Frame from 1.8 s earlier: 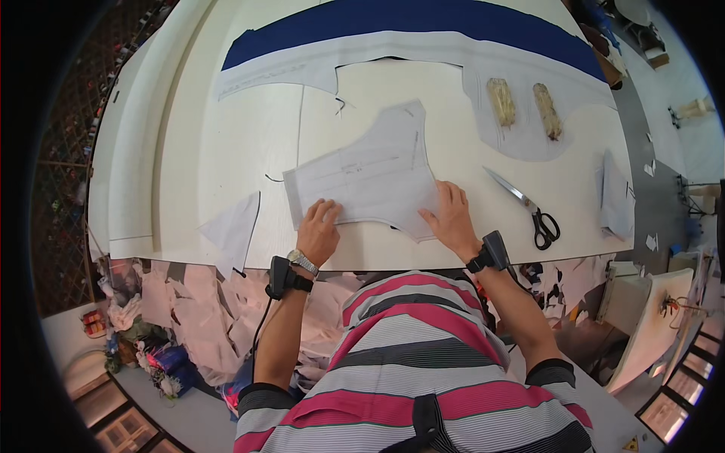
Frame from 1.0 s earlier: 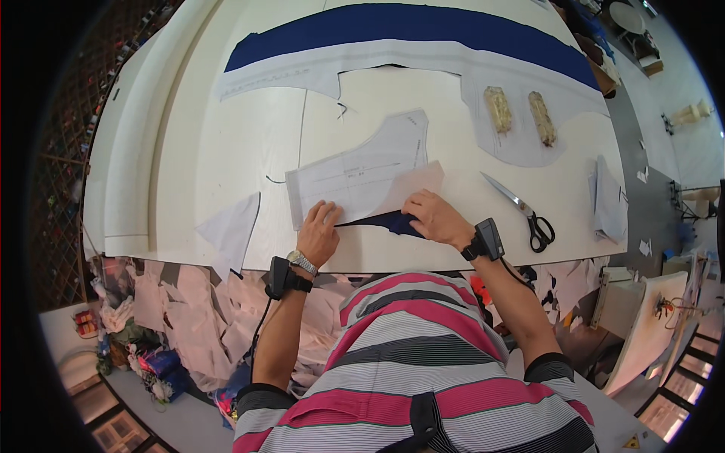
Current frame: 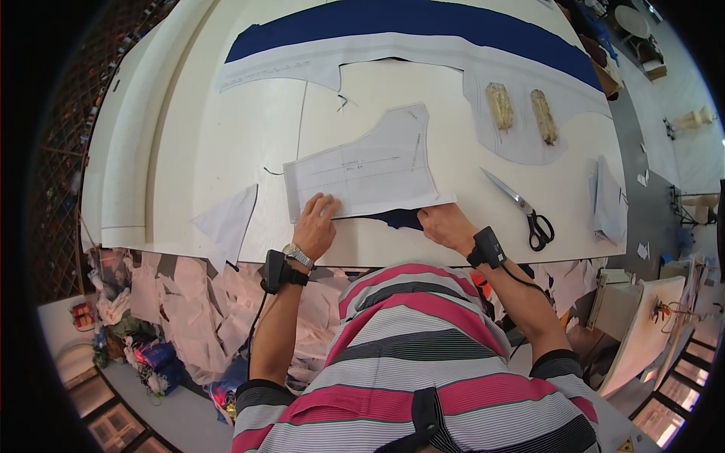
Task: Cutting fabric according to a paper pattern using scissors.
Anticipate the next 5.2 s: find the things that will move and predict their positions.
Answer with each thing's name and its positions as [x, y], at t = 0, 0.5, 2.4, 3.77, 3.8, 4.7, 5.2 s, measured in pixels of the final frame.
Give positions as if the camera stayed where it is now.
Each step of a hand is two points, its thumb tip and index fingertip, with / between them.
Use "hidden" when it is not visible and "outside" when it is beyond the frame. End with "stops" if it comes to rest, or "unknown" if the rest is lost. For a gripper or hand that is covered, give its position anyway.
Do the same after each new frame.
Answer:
angular paper pattern piece with navy fabric: [365, 172] [365, 173] [391, 194] [401, 176] [402, 175] [544, 162] [597, 204]
right hand: [427, 225]/[428, 219] [444, 234]/[446, 226] [443, 188]/[440, 198] [391, 207]/[392, 223] [391, 205]/[393, 220] [553, 181]/[553, 186] [599, 219]/[599, 220]

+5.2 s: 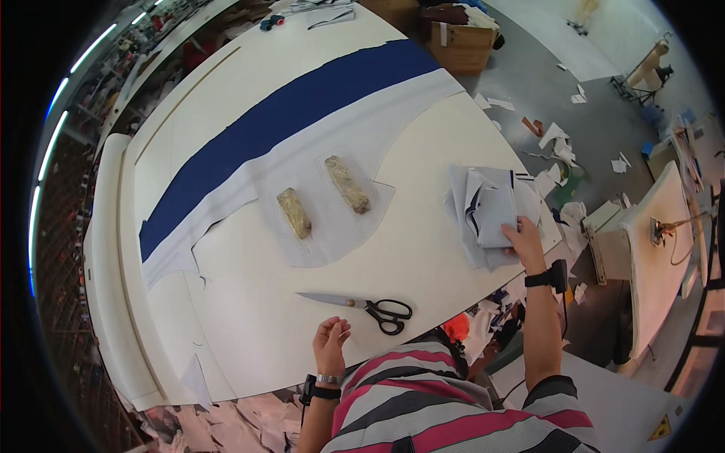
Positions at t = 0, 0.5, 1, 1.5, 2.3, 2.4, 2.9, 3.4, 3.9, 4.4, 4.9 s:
black-handled scissors: [362, 305] [362, 305] [363, 304] [401, 311] [439, 179] [433, 174] [437, 183] [417, 178] [412, 173] [402, 162] [407, 144]
left hand: [336, 324]/[337, 319] [320, 328]/[320, 324] [284, 317]/[282, 314] [280, 282]/[269, 277] [282, 232]/[275, 210] stops
right hand: [502, 226]/[510, 220] [492, 234]/[504, 219] [397, 323]/[391, 310] [424, 331]/[430, 325] [473, 180]/[477, 208] [467, 175]/[470, 204] [478, 187]/[477, 218] [446, 190]/[453, 211] [435, 198]/[445, 202] [424, 179]/[439, 187] [434, 153]/[451, 162]

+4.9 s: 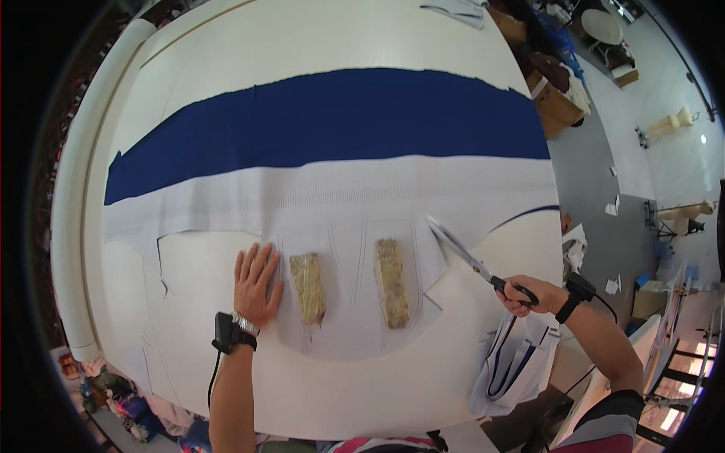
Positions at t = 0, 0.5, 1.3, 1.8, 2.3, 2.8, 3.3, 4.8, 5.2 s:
black-handled scissors: [485, 273] [492, 228] [488, 225] [483, 223] [479, 222] [484, 227] [474, 226] [443, 226] [433, 223]
right hand: [499, 286]/[508, 301] [518, 240]/[526, 238] [515, 237]/[524, 233] [511, 237]/[520, 229] [506, 238]/[516, 228] [512, 240]/[520, 234] [502, 241]/[511, 232] [472, 243]/[485, 233] [462, 242]/[478, 230]

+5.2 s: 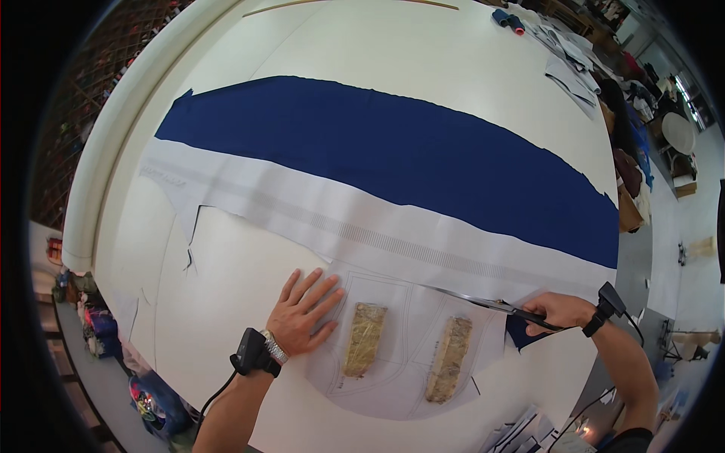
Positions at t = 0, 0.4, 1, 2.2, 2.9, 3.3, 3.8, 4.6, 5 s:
black-handled scissors: [502, 307] [492, 303] [491, 295] [459, 289] [440, 286] [426, 282] [479, 359] outside outside
rounded paper pattern piece with fabric: [407, 351] [407, 351] [407, 351] [407, 351] [407, 351] [407, 351] [404, 346] [330, 369] [281, 377]
shorter tape-wrapped weight: [365, 339] [365, 339] [365, 339] [365, 339] [365, 339] [365, 339] [360, 335] [303, 380] [262, 394]
longer tape-wrapped weight: [449, 359] [449, 359] [449, 359] [449, 359] [449, 359] [449, 359] [444, 358] [362, 350] [299, 352]
right hand: [523, 335]/[538, 327] [513, 328]/[531, 322] [515, 320]/[531, 311] [483, 319]/[503, 310] [465, 316]/[488, 304] [450, 314]/[474, 301] [489, 410]/[510, 404] outside outside

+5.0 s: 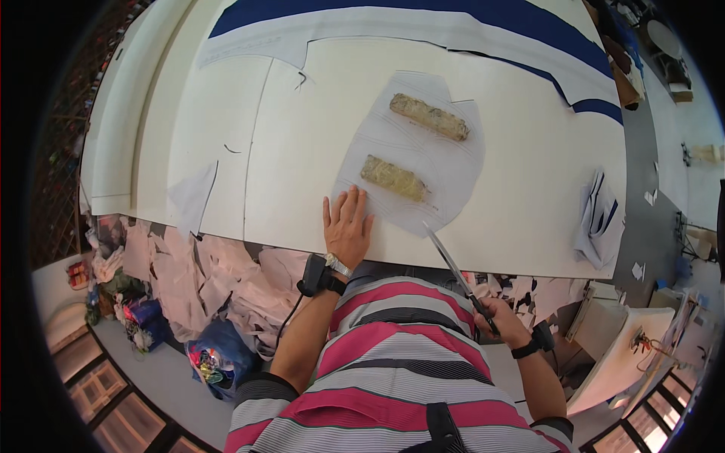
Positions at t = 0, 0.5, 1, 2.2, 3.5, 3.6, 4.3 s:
black-handled scissors: [464, 285] [456, 296] [446, 274] [442, 255] [421, 236] [420, 233] [417, 220]
left hand: [367, 216]/[359, 191] [347, 218]/[344, 194] [344, 220]/[343, 194] [345, 222]/[344, 196] stops
right hand: [472, 317]/[479, 321] [483, 309]/[470, 322] [457, 298]/[462, 302] [455, 278]/[466, 286] [434, 258]/[445, 263] [436, 257]/[447, 263] [434, 242]/[447, 244]

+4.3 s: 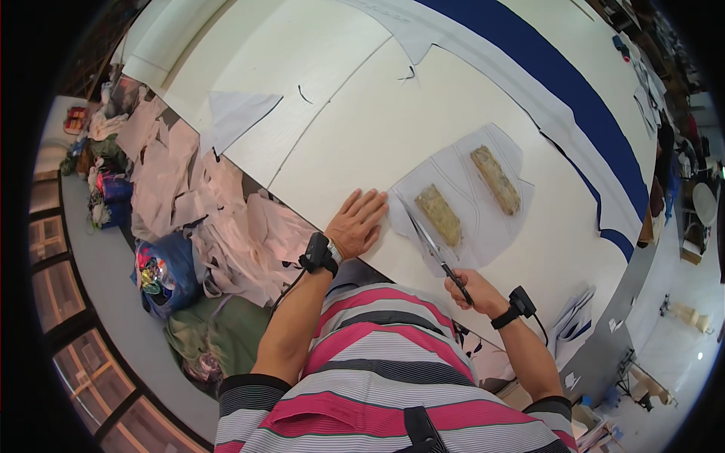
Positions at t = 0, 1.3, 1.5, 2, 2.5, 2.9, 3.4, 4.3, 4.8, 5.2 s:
black-handled scissors: [437, 256] [454, 319] [452, 331] [462, 335] [479, 315] [494, 301] [499, 295] [478, 334] [461, 320] [462, 321]
small paper and fabric offcut: [400, 220] [288, 223] hidden hidden hidden hidden hidden hidden hidden hidden
left hand: [376, 227]/[387, 204] [293, 238]/[286, 245] [342, 228]/[343, 223] [409, 271]/[427, 262] stops
right hand: [443, 282]/[450, 288] [454, 344]/[458, 349] [450, 357]/[450, 361] [478, 355]/[458, 363] [485, 339]/[488, 345] [506, 323]/[514, 324] [511, 318]/[521, 315] [493, 353]/[485, 365] [465, 344]/[461, 352] [464, 345]/[464, 352]

